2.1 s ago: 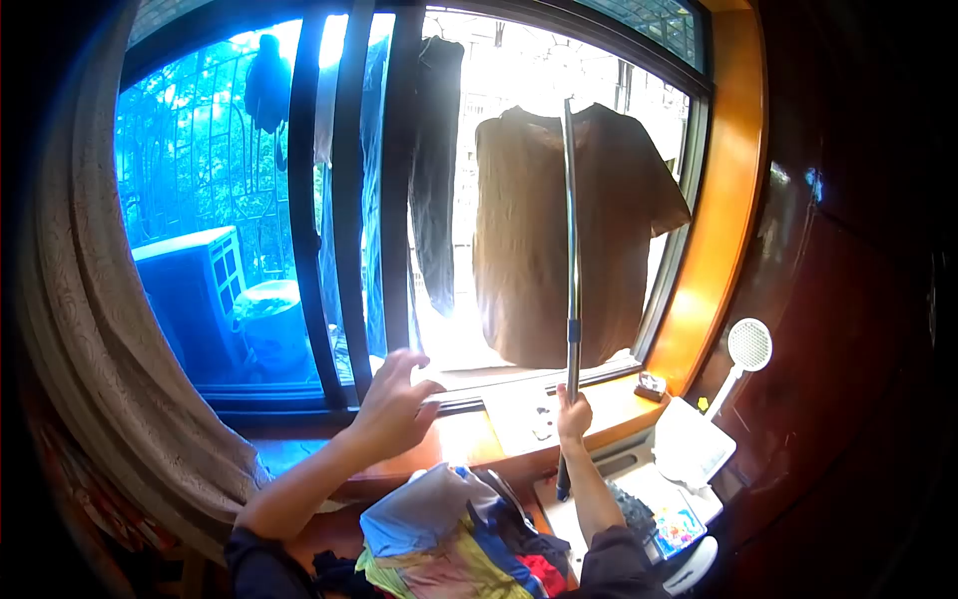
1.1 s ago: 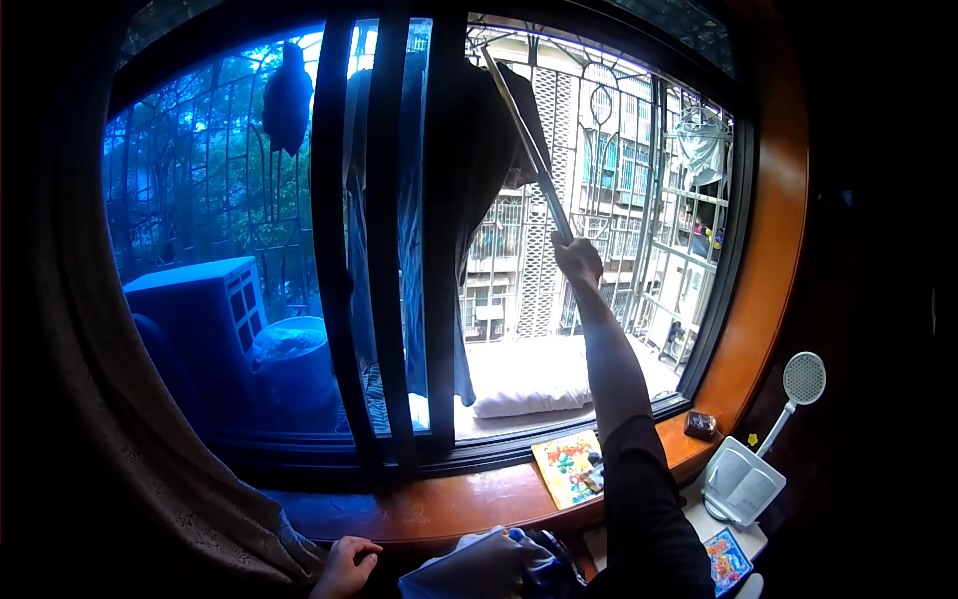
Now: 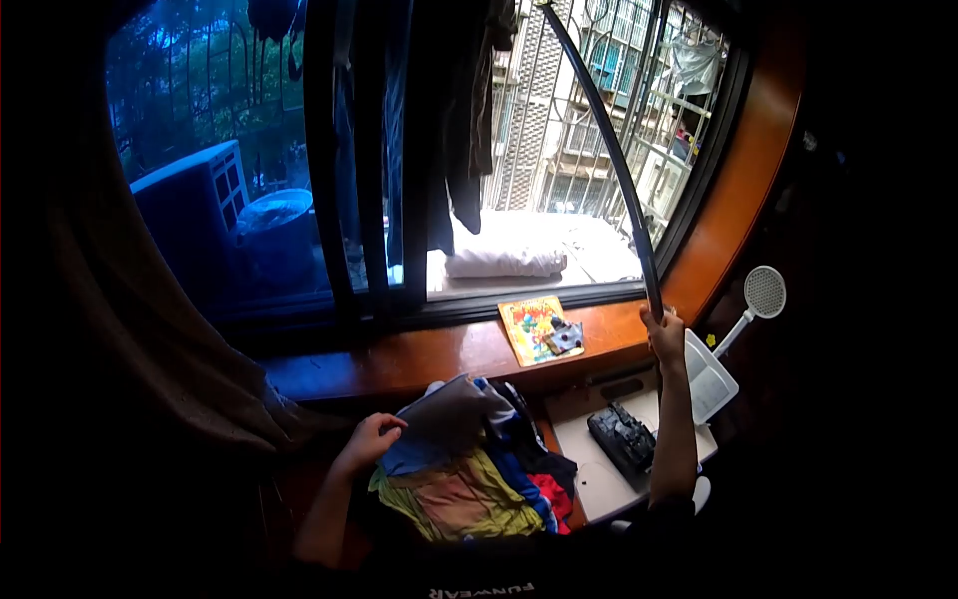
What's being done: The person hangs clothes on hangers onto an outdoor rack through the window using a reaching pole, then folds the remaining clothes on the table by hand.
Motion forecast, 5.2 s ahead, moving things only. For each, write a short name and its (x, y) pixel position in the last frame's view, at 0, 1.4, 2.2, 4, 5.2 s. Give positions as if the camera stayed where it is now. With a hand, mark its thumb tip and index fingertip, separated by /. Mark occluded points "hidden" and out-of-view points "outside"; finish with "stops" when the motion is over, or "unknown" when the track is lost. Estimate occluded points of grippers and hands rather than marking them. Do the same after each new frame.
metal clothes reaching pole: (636, 217) (602, 375) (582, 352) (460, 377) (315, 404)
orange underwear on hanger: hidden (434, 399) (436, 372) (347, 270) (227, 358)
white underwear on hanger: (442, 422) (454, 425) (435, 413) (351, 408) (235, 439)
left hand: (398, 432)/(402, 426) (422, 435)/(414, 433) (395, 381)/(403, 373) (374, 107)/(374, 98) (214, 290)/(217, 284)
right hand: (640, 309)/(649, 328) (551, 535)/(558, 550) (552, 530)/(558, 544) (520, 565)/(518, 567) (410, 340)/(416, 307)

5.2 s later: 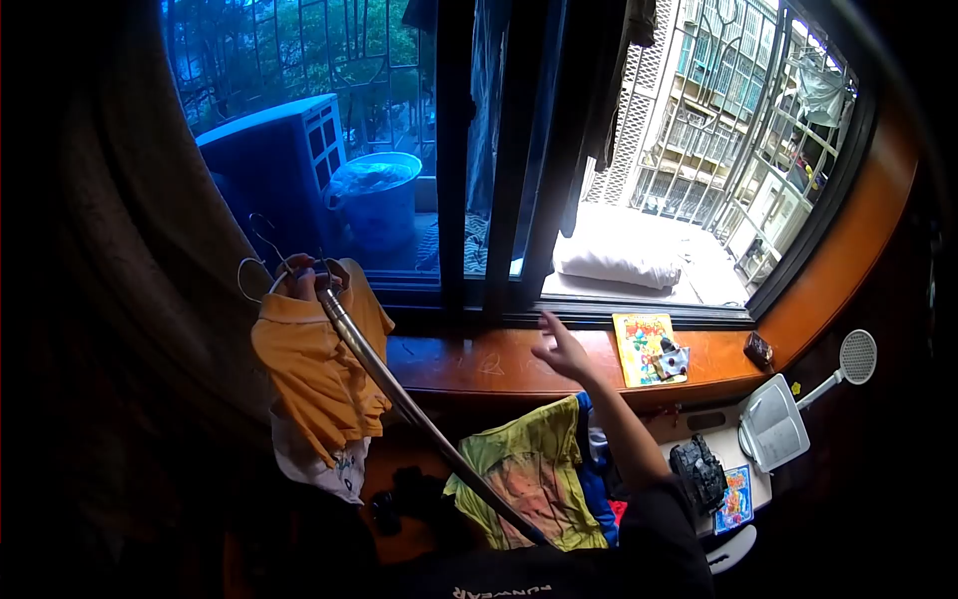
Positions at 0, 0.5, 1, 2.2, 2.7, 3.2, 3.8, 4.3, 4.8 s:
metal clothes reaching pole: (427, 427) (428, 395) (436, 387) (453, 382) (539, 400) (619, 364) (609, 134) (583, 102) (592, 115)
orange underwear on hanger: (317, 359) (341, 336) (355, 321) (363, 315) (468, 354) (693, 106) outside outside outside
white underwear on hanger: (322, 461) (340, 433) (350, 425) (356, 427) (374, 415) (578, 268) (415, 513) (399, 457) (406, 447)
blue-tinted sliding window pane: (494, 165) (457, 147) hidden hidden hidden hidden hidden hidden hidden
blue-tinted sliding window pane: (548, 165) (548, 165) (549, 125) (446, 48) stops
left hand: (307, 275)/(312, 266) (348, 279)/(349, 269) (373, 278)/(373, 269) (395, 271)/(393, 260) (464, 146)/(461, 132) (596, 14)/outside (430, 379)/(429, 383) (396, 384)/(399, 385) (413, 386)/(415, 390)
right hand: (533, 352)/(544, 315) (464, 283)/(486, 243) (535, 225)/(563, 209) (499, 204)/(477, 219) (561, 532)/(558, 526) (606, 516)/(599, 520) (626, 198)/(614, 232) (601, 154)/(588, 183) (607, 157)/(595, 184)

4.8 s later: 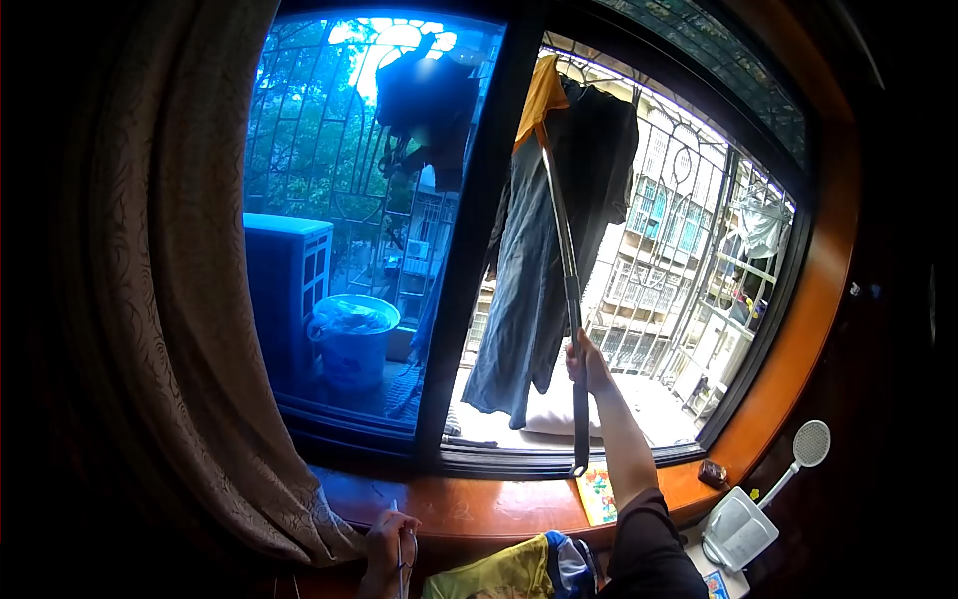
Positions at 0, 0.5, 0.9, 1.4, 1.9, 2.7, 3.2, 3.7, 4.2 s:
metal clothes reaching pole: (573, 292) (551, 205) (523, 217) (564, 279) (578, 228) (556, 505) (565, 510) (615, 441) (585, 309)
white underwear on hanger: (404, 577) (407, 541) (395, 537) (407, 558) (449, 566) (418, 382) (517, 415) (592, 226) (538, 122)
left hand: (412, 522)/(413, 526) (421, 510)/(420, 516) (410, 507)/(409, 513) (435, 491)/(436, 488) (437, 490)/(450, 483) (482, 227)/(487, 228) (530, 239)/(532, 230) (527, 422)/(539, 408) (452, 567)/(458, 561)
right hand: (584, 328)/(572, 352) (564, 230)/(557, 256) (537, 235)/(530, 261) (578, 307)/(562, 335) (586, 260)/(564, 291) outside outside (624, 534)/(611, 559) (597, 364)/(586, 396)

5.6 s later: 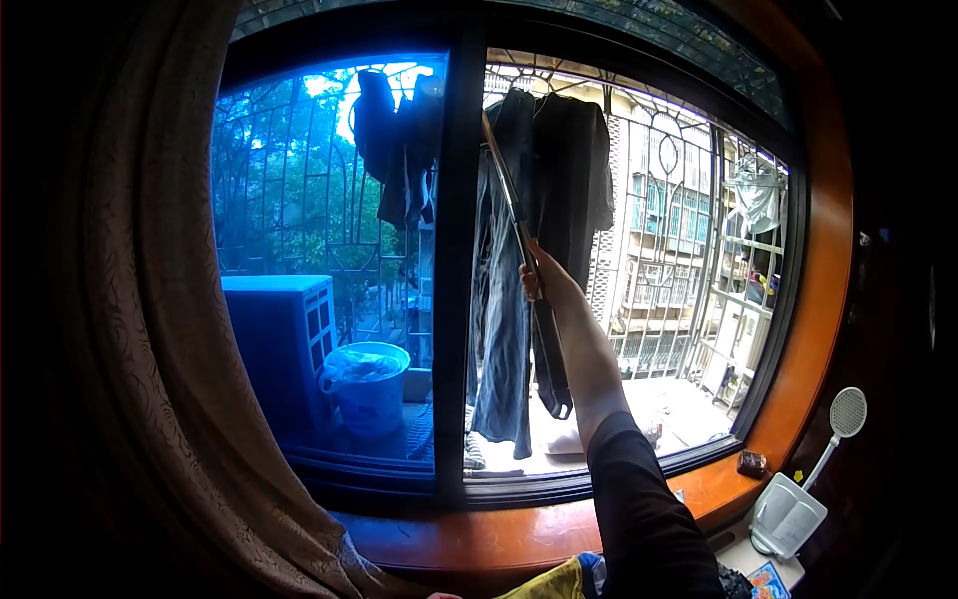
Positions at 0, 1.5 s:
metal clothes reaching pole: (519, 232) (713, 570)
left hand: outside (502, 585)/(496, 586)
right hand: (534, 237)/(525, 272) outside

